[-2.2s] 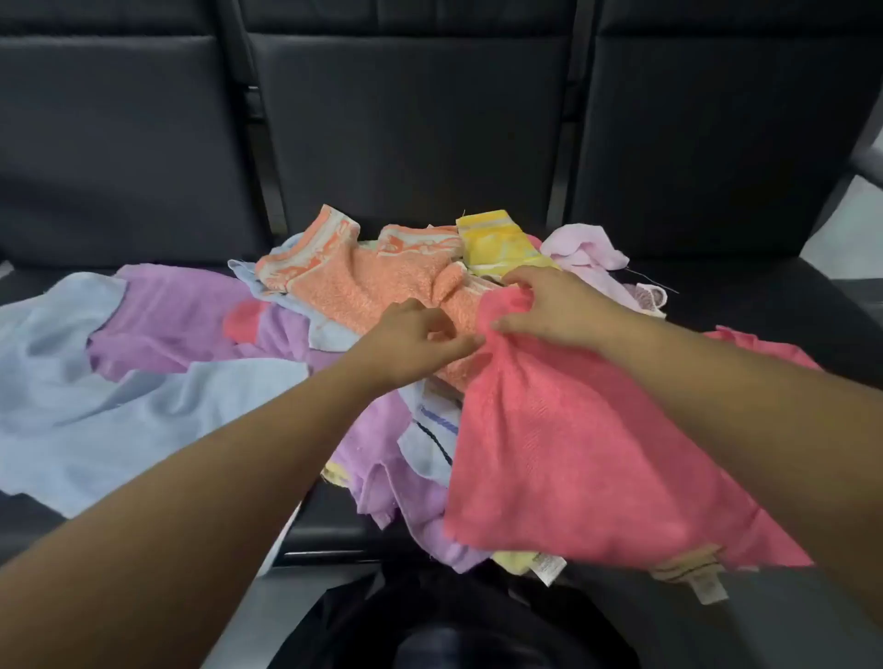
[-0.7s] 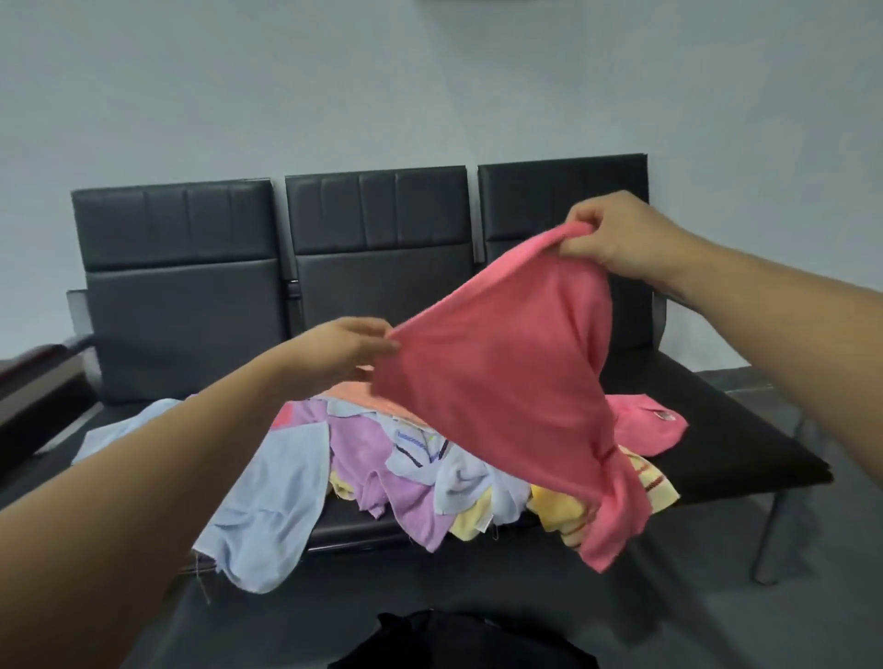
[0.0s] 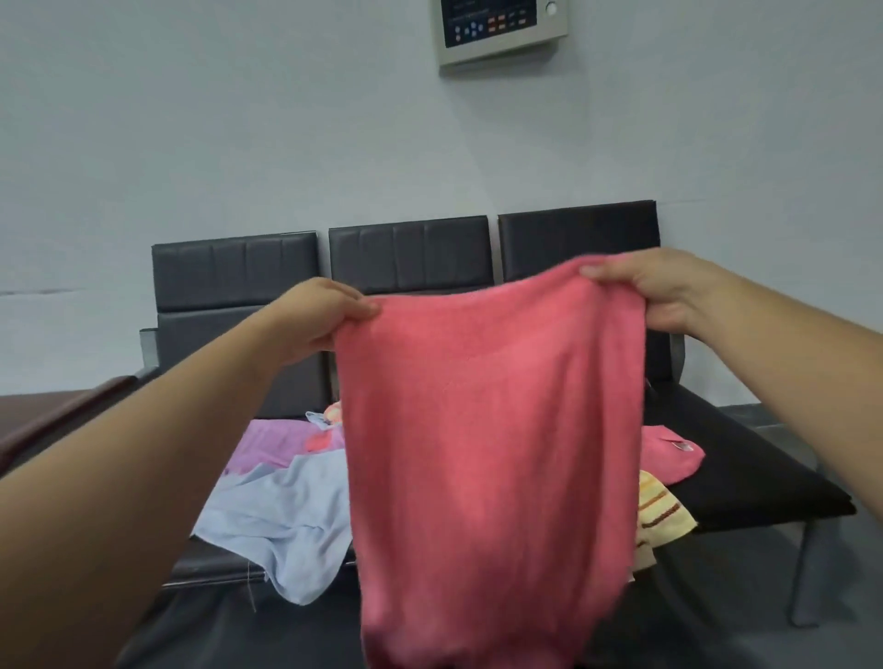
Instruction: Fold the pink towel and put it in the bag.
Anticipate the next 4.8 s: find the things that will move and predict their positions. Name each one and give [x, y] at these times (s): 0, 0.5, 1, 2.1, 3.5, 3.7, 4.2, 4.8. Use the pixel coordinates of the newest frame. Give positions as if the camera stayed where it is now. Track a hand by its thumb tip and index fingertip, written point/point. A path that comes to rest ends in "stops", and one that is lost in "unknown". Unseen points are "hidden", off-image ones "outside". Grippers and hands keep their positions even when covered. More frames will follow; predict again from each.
pink towel: [494, 462] [479, 491] [483, 510] [480, 505] [486, 505] [459, 492] [441, 490] [481, 496]
left hand: [379, 310]/[382, 318] [356, 335]/[371, 336] [402, 351]/[401, 356] [407, 379]/[389, 390] [435, 420]/[459, 408] [424, 383]/[451, 384] [406, 384]/[432, 393] [443, 438]/[455, 441]
right hand: [578, 278]/[569, 271] [555, 317]/[563, 311] [561, 316]/[559, 298] [515, 345]/[516, 343] [517, 338]/[511, 336] [504, 357]/[492, 373] [473, 424]/[461, 414] [486, 398]/[486, 404]

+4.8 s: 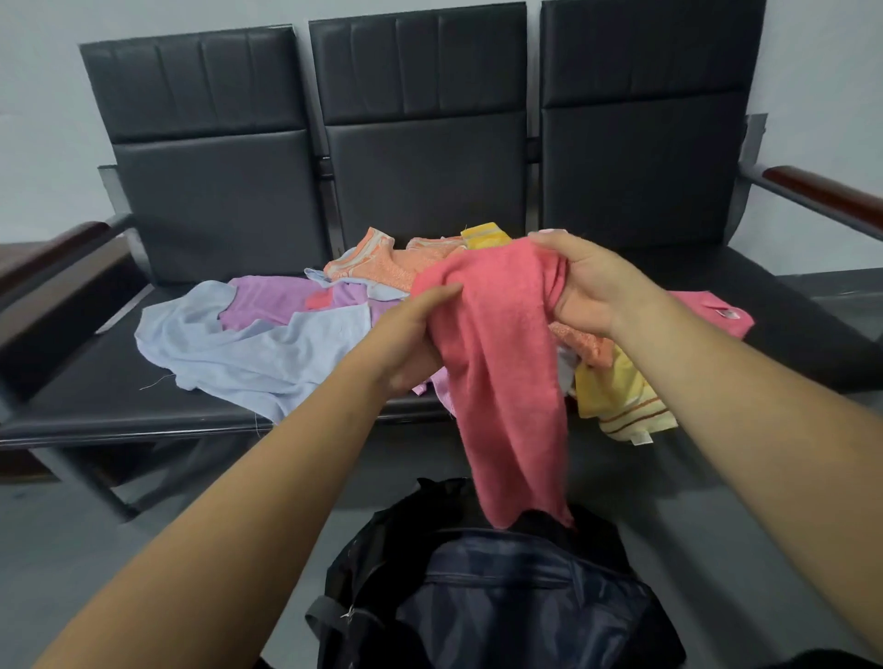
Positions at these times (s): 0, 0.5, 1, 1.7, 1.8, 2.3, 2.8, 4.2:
pink towel: [508, 359] [462, 365] [491, 370] [484, 378] [486, 373] [489, 370] [487, 362] [509, 402]
left hand: [464, 289]/[477, 296] [437, 310]/[447, 291] [439, 299]/[452, 279] [417, 310]/[431, 290] [415, 302]/[428, 288] [417, 287]/[425, 272] [417, 287]/[420, 267] [489, 442]/[486, 423]
right hand: [522, 240]/[523, 247] [511, 287]/[507, 281] [519, 295]/[501, 285] [528, 295]/[521, 289] [533, 287]/[528, 281] [536, 275]/[527, 271] [533, 272]/[520, 266] [498, 346]/[507, 310]

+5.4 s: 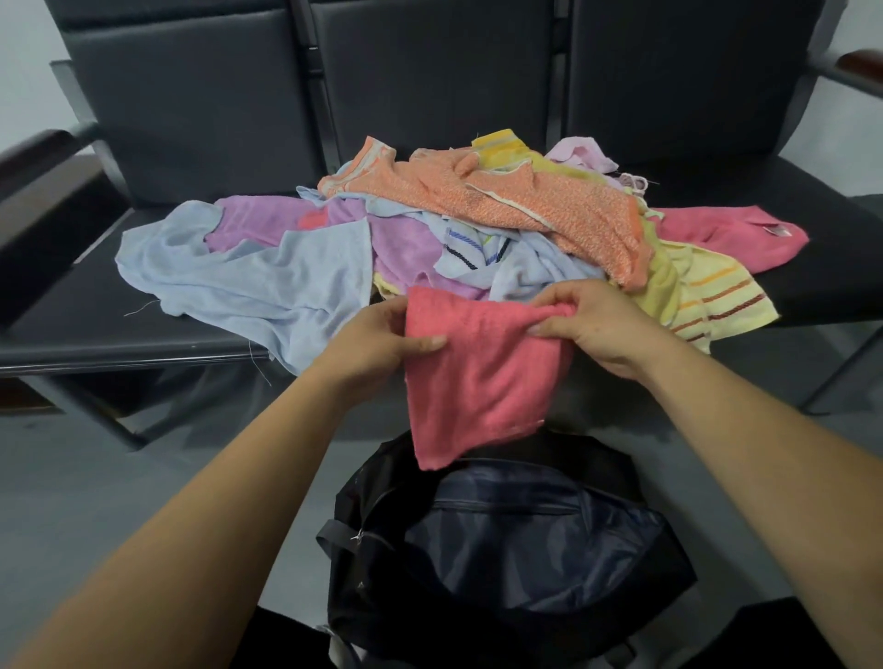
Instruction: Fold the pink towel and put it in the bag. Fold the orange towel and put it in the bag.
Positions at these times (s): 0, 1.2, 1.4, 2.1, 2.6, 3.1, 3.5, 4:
pink towel: [480, 370] [506, 421] [494, 458] [460, 520] [466, 522] [461, 492] stops
orange towel with leaf border: [524, 200] [524, 200] [524, 200] [524, 200] [524, 200] [524, 200] [500, 185] [519, 183]
left hand: [446, 340]/[446, 314] [463, 394]/[459, 356] [456, 447]/[458, 415] [430, 526]/[403, 514] [451, 501]/[445, 500] [422, 292]/[424, 289] [444, 203]/[444, 177] [478, 157]/[472, 148]
right hand: [526, 336]/[520, 316] [532, 369]/[529, 366] [521, 425]/[521, 422] [487, 516]/[496, 524] [496, 489]/[500, 496] [510, 285]/[508, 291] [524, 215]/[539, 196] [550, 172]/[544, 160]

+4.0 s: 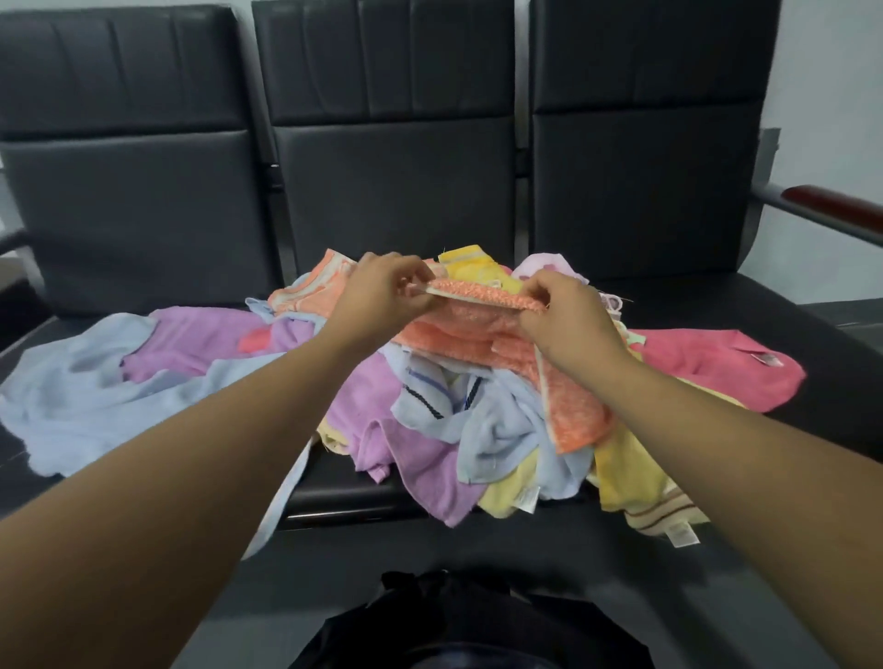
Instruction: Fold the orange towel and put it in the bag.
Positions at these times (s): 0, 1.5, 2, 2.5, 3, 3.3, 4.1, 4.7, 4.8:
orange towel with leaf border: [490, 331] [600, 548] [492, 531] [537, 569] [516, 606] [510, 550] [514, 534] [549, 473] [554, 503]
left hand: [440, 296]/[433, 287] [562, 181]/[541, 251] [265, 220]/[279, 255] [391, 330]/[413, 325] [546, 287]/[538, 297] [497, 422]/[488, 432] [431, 295]/[420, 299] [497, 405]/[488, 370] [505, 374]/[506, 350]
right hand: [524, 314]/[517, 301] [591, 296]/[609, 280] [707, 387]/[728, 394] [706, 289]/[697, 258] [503, 369]/[519, 373] [581, 270]/[565, 292] [659, 306]/[650, 295] [673, 174]/[645, 180] [659, 208]/[639, 215]

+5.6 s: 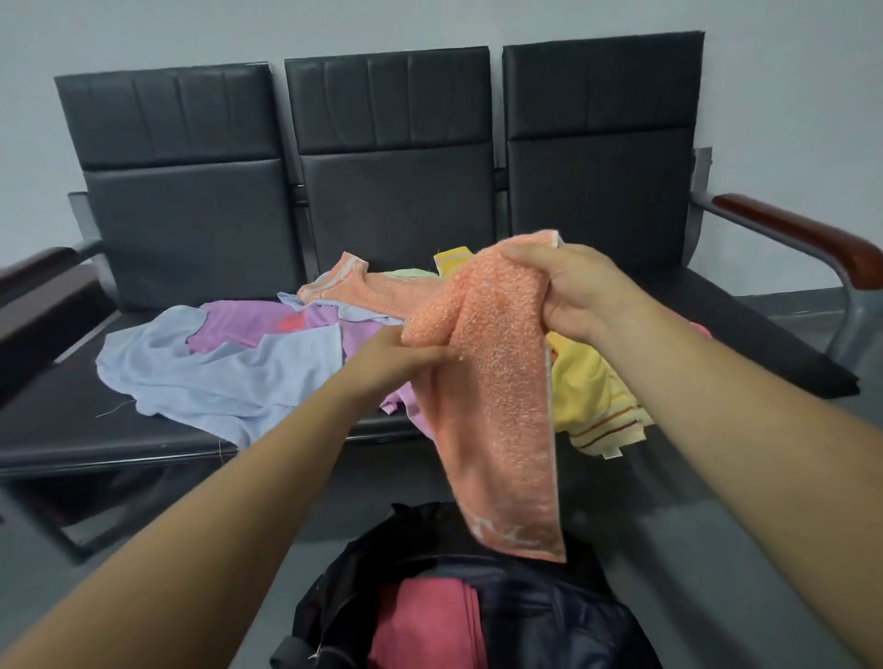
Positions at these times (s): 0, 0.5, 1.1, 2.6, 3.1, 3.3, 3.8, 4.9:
orange towel with leaf border: [497, 386] [483, 391] [459, 375] [477, 379] [477, 354] [479, 372] [461, 392] [457, 407]
left hand: [463, 352]/[441, 358] [429, 284]/[442, 296] [404, 293]/[408, 300] [407, 288]/[411, 278] [408, 273]/[409, 258] [394, 273]/[386, 240] [424, 354]/[425, 349] [405, 383]/[404, 378]
right hand: [498, 256]/[496, 257] [495, 307]/[483, 307] [526, 265]/[507, 282] [538, 272]/[529, 268] [522, 274]/[521, 251] [511, 289]/[519, 250] [517, 321]/[495, 324] [496, 371]/[497, 360]

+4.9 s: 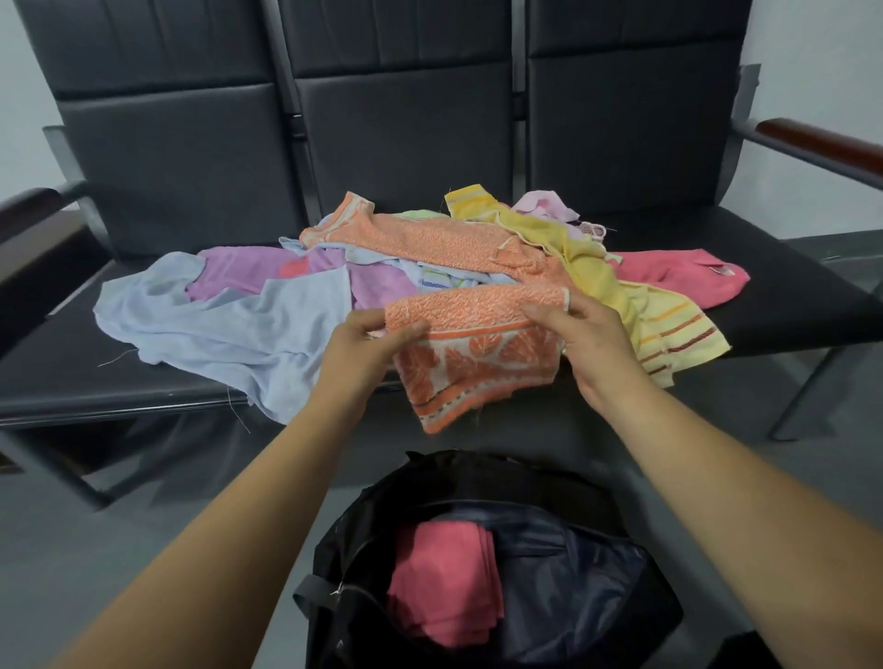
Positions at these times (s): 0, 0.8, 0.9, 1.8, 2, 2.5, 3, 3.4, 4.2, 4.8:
orange towel with leaf border: [476, 352] [510, 512] [513, 532] [523, 576] [525, 566] [525, 566] [525, 566] [525, 566] hidden hidden
orange towel with leaf border: [435, 243] [435, 243] [435, 243] [435, 243] [435, 243] [435, 243] [433, 232] [445, 226] [466, 129] [475, 173]
left hand: [426, 322]/[423, 317] [468, 478]/[472, 459] [474, 501]/[476, 481] [486, 568]/[469, 563] [463, 538]/[456, 545] [421, 337]/[426, 340] [422, 264]/[423, 249] [459, 270]/[457, 258] [454, 1]/outside outside
right hand: [525, 309]/[525, 297] [540, 475]/[545, 465] [542, 499]/[546, 489] [560, 552]/[558, 543] [554, 532]/[560, 537] [490, 344]/[491, 351] [513, 271]/[523, 254] [510, 215]/[526, 241] [493, 42]/[499, 26] [519, 143]/[505, 141]

